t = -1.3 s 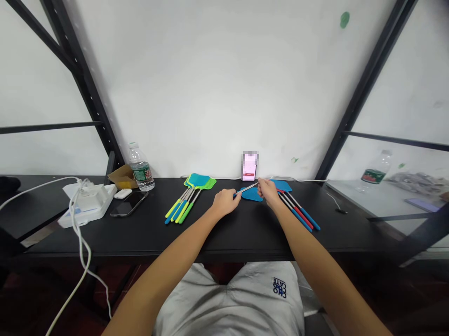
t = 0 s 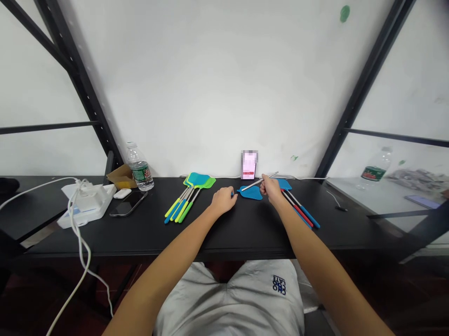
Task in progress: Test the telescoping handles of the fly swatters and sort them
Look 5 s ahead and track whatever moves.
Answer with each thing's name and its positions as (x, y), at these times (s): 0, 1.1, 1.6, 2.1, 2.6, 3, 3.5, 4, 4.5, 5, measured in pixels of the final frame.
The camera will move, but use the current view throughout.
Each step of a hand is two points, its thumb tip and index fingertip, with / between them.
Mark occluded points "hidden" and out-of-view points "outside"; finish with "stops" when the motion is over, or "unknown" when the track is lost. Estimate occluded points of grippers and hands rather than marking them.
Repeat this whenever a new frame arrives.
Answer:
telescoping metal rod: (258, 182) (259, 182) (256, 190) (259, 193) (259, 198) (257, 200) (243, 193) (241, 192) (255, 195) (255, 186)
right hand: (261, 174)/(267, 182) (262, 176)/(262, 180) (257, 179)/(258, 185) (254, 179)/(257, 190) (250, 182)/(255, 193) (247, 188)/(253, 198) (243, 195)/(247, 201) (242, 195)/(245, 200) (253, 179)/(255, 192) (261, 175)/(258, 184)

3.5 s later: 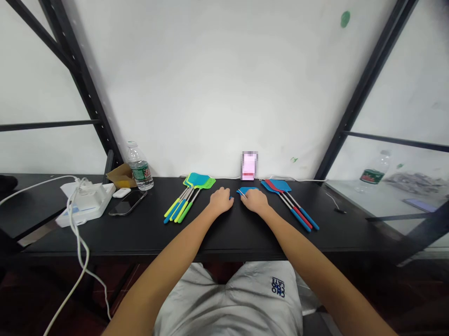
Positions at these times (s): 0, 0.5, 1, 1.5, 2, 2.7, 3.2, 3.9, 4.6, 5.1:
blue fly swatter head: (245, 189) (245, 189) (245, 189) (245, 189) (245, 189) (245, 189) (245, 189) (247, 192) (248, 192) (259, 196)
telescoping metal rod: (243, 194) (240, 193) (254, 196) (254, 187) (253, 187) (251, 189) (249, 187) (242, 186) stops
blue handle grip: hidden hidden hidden (237, 198) (236, 198) (236, 197) (242, 192) hidden hidden (209, 201)
left hand: (233, 199)/(229, 197) (232, 199)/(229, 197) (233, 199)/(230, 199) (239, 201)/(236, 202) (239, 200)/(237, 201) (241, 198)/(239, 199) (242, 196)/(239, 199) (231, 193)/(232, 193) (233, 193)/(233, 195) (230, 193)/(231, 193)
right hand: (243, 196)/(247, 202) (241, 196)/(245, 201) (252, 181)/(255, 193) (261, 177)/(257, 185) (261, 177)/(258, 185) (261, 177)/(258, 184) (248, 181)/(247, 190) (243, 196)/(250, 186) (245, 198)/(251, 186) (264, 180)/(262, 188)

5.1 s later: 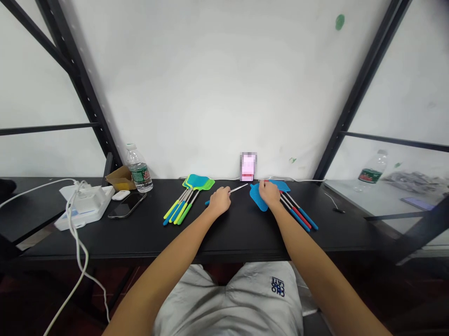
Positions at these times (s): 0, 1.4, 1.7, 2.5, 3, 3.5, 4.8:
blue fly swatter head: (257, 196) (262, 201) (263, 204) stops
telescoping metal rod: (239, 188) (242, 195) (244, 198) stops
left hand: (229, 193)/(230, 194) (230, 197)/(232, 199) (230, 199)/(233, 202) stops

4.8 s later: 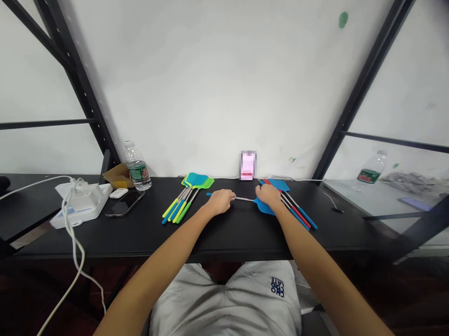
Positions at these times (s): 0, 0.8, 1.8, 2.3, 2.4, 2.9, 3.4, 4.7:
blue fly swatter head: (264, 205) (256, 180) (255, 181) (261, 172) (262, 172) (266, 175) (268, 175) (282, 177)
telescoping metal rod: (244, 199) (235, 186) (236, 188) (240, 185) (241, 185) (243, 186) (244, 186) (247, 185)
left hand: (232, 198)/(235, 201) (225, 190)/(227, 193) (226, 192)/(228, 195) (231, 191)/(233, 195) (233, 192)/(235, 196) (235, 193)/(237, 197) (236, 192)/(236, 195) (231, 190)/(231, 193)
right hand: (259, 186)/(262, 190) (258, 177)/(259, 182) (256, 179)/(258, 181) (247, 178)/(250, 190) (247, 177)/(251, 189) (247, 177)/(255, 186) (249, 178)/(257, 186) (263, 178)/(269, 182)

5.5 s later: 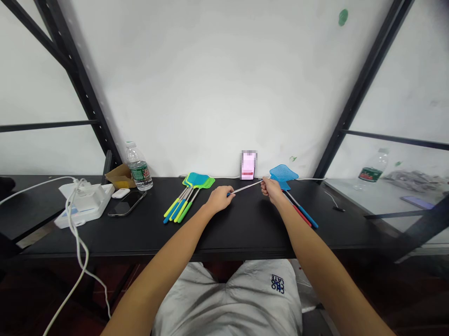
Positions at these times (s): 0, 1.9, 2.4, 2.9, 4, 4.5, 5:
blue fly swatter head: (283, 174) (283, 176) (270, 179) (271, 168) (275, 163) (280, 158) (276, 172)
telescoping metal rod: (248, 187) (248, 186) (244, 187) (248, 182) (259, 179) (278, 177) (287, 185)
blue handle grip: (228, 194) hidden hidden hidden (245, 193) (276, 197) hidden

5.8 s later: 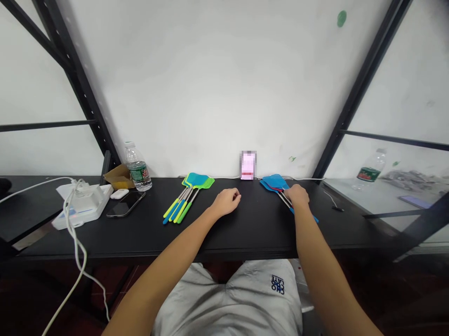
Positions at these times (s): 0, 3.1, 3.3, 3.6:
blue fly swatter: (189, 189) hidden (216, 180) (213, 188)
left hand: (240, 197)/(239, 199) (260, 188)/(255, 191) (213, 159)/(212, 168) (213, 176)/(213, 185)

